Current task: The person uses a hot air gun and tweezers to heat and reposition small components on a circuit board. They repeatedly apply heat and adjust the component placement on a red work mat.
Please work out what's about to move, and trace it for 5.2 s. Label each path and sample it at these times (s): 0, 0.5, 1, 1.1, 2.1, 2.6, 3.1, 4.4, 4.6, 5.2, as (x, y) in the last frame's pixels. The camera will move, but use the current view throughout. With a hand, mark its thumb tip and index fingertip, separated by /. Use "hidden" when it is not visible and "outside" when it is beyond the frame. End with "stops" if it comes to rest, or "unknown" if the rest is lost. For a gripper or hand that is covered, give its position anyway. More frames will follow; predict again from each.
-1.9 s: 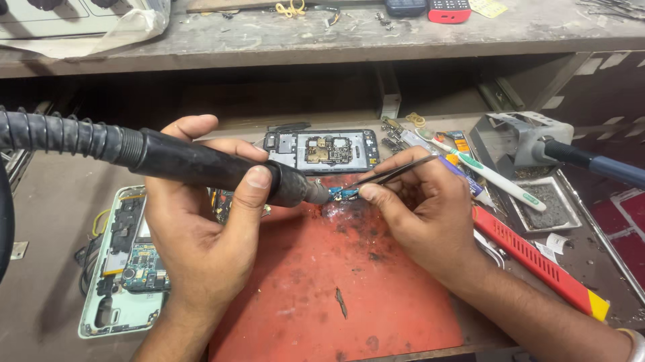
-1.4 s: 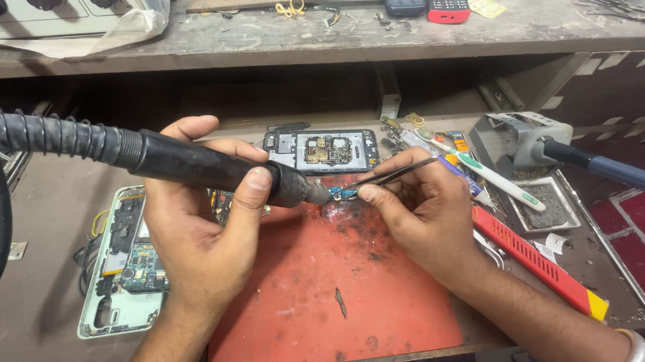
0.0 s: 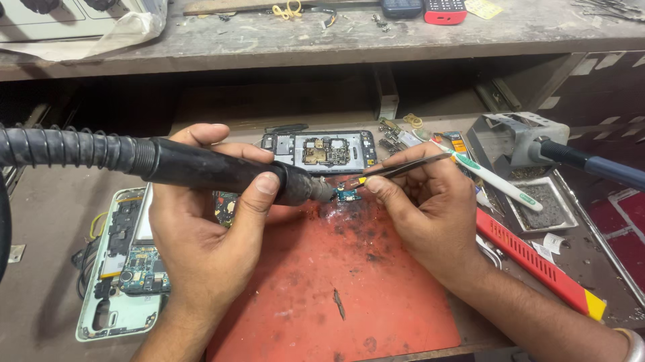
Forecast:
black hot air gun: (216, 171) (201, 169) (197, 168) (198, 169) stops
black tweezers: (397, 169) (393, 173) (388, 178) stops
left hand: (271, 178)/(220, 132) (257, 171)/(206, 133) (253, 171)/(203, 136) (255, 174)/(203, 135) (258, 171)/(205, 133) (256, 174)/(206, 137) (253, 176)/(203, 133) (259, 171)/(207, 137) (257, 175)/(205, 133) (260, 175)/(210, 139)
right hand: (378, 179)/(387, 167) (370, 185)/(379, 174) (367, 191)/(376, 180) (367, 191)/(375, 180) (365, 193)/(373, 181) (364, 194)/(372, 180) (365, 195)/(373, 180) (370, 189)/(375, 184) stops

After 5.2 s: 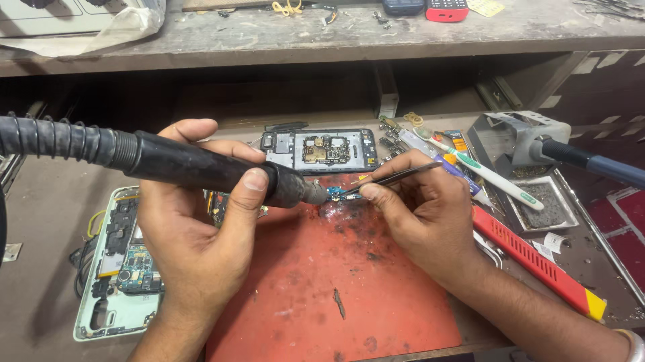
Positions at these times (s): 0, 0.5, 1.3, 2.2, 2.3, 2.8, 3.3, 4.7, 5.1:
black hot air gun: (202, 168) (202, 167) (202, 167) (202, 167) (202, 167) (203, 167) (214, 172) stops
black tweezers: (388, 179) (388, 179) (386, 181) (385, 182) (385, 182) (390, 179) (402, 169) (399, 172) (396, 172)
left hand: (259, 173)/(209, 137) (260, 174)/(208, 136) (259, 174)/(209, 136) (260, 174)/(209, 137) (260, 174)/(209, 137) (260, 172)/(208, 133) (272, 178)/(221, 139) (273, 176)/(218, 129) (275, 180)/(222, 135)
right hand: (368, 187)/(375, 183) (368, 187)/(375, 183) (367, 190)/(372, 185) (365, 190)/(372, 184) (363, 192)/(373, 185) (368, 189)/(374, 181) (377, 177)/(384, 166) (375, 179)/(381, 170) (373, 180)/(379, 173)

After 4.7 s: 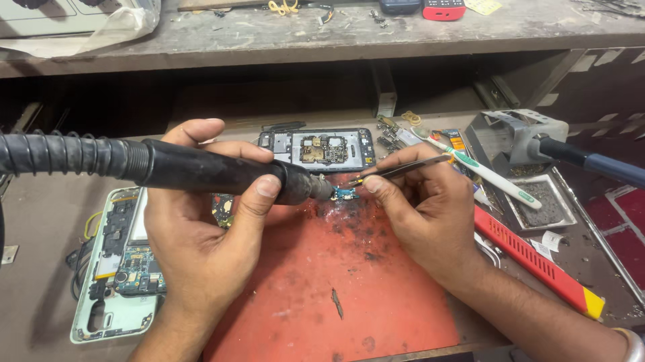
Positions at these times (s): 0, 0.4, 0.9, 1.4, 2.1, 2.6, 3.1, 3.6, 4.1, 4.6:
black hot air gun: (212, 173) (214, 174) (205, 171) (208, 172) (206, 172) (209, 173) (198, 171) stops
black tweezers: (397, 171) (394, 172) (391, 176) (386, 178) (389, 177) (386, 180) stops
left hand: (271, 177)/(216, 130) (273, 180)/(219, 136) (262, 179)/(208, 129) (267, 176)/(213, 132) (264, 176)/(211, 135) (266, 179)/(215, 136) (261, 175)/(204, 125) (257, 175)/(200, 128) (258, 174)/(202, 126) (259, 174)/(204, 133)
right hand: (373, 179)/(380, 170) (372, 180)/(378, 173) (368, 185)/(375, 181) stops

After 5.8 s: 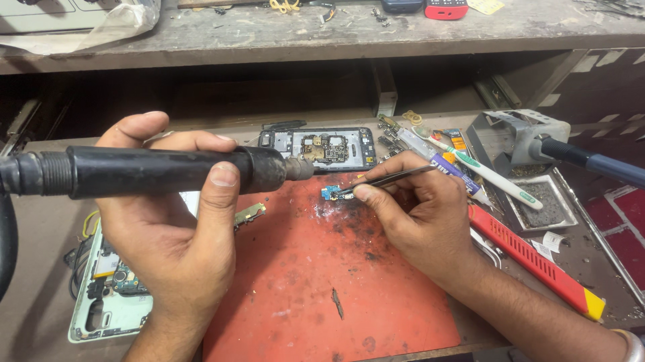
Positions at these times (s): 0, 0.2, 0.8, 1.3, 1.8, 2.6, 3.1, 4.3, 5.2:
black hot air gun: (161, 171) (148, 173) (137, 178) (138, 177) (149, 175) (137, 176) (141, 176) (131, 178) (144, 177)
black tweezers: (384, 180) (385, 180) (384, 181) (385, 179) (385, 180) (385, 180) (405, 170) (409, 155) (401, 157)
left hand: (230, 164)/(160, 133) (221, 167)/(151, 136) (212, 169)/(142, 151) (214, 169)/(140, 150) (223, 165)/(149, 153) (216, 166)/(144, 156) (222, 166)/(149, 152) (210, 166)/(137, 153) (217, 165)/(145, 152)
right hand: (364, 188)/(369, 183) (364, 188)/(367, 182) (364, 188)/(369, 183) (363, 188)/(368, 183) (363, 188)/(368, 183) (363, 188)/(369, 182) (376, 179)/(384, 169) (394, 164)/(403, 149) (385, 169)/(394, 149)

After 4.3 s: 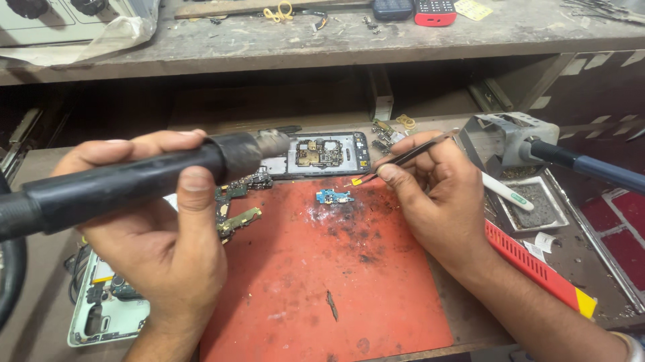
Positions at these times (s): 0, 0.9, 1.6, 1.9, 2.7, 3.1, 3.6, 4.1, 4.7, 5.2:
black hot air gun: (129, 184) (142, 182) (143, 182) (144, 182) (146, 180) stops
black tweezers: (403, 158) (395, 160) (395, 158) (396, 158) (403, 156) (414, 151) (410, 157) (382, 179) (371, 179) (418, 147)
tiny black component: hidden hidden hidden hidden (332, 206) (332, 206) (332, 206) (332, 206) (332, 206) (374, 178)
left hand: (206, 171)/(135, 159) (213, 170)/(142, 158) (213, 169)/(144, 156) (213, 169)/(144, 156) (215, 164)/(148, 151) stops
right hand: (388, 167)/(397, 152) (379, 172)/(388, 153) (378, 171)/(389, 151) (378, 170)/(389, 151) (382, 167)/(396, 148) (391, 162)/(405, 141) (391, 169)/(403, 143) (363, 197)/(371, 182) (357, 195)/(365, 183) (398, 159)/(410, 145)

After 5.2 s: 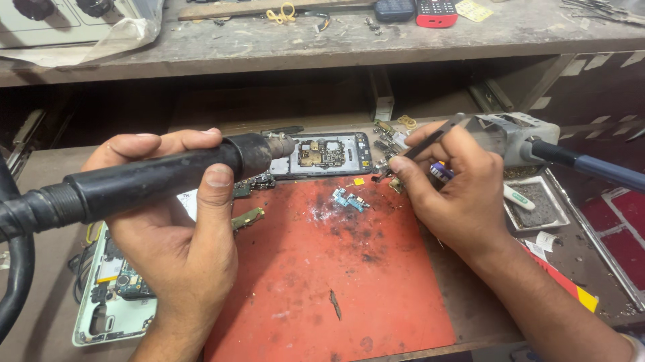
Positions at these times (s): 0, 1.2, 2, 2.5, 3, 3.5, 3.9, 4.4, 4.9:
black hot air gun: (155, 180) (162, 178) (164, 178) (164, 178) (165, 177) (164, 178) (165, 177) stops
black tweezers: (419, 147) (392, 170) (396, 176) (396, 178) (390, 179) (391, 180) (389, 183) (387, 182) (392, 180)
left hand: (221, 164)/(157, 149) (230, 168)/(164, 152) (229, 171)/(165, 150) (230, 167)/(164, 149) (229, 167)/(166, 150) (230, 167)/(167, 150) (230, 167)/(167, 150) (230, 172)/(166, 146) (234, 171)/(170, 150)
right hand: (400, 159)/(411, 145) (373, 183)/(380, 169) (378, 184)/(384, 177) (375, 188)/(383, 185) (372, 190)/(377, 171) (371, 190)/(377, 177) (368, 195)/(375, 182) (371, 191)/(374, 169) (372, 192)/(379, 180)

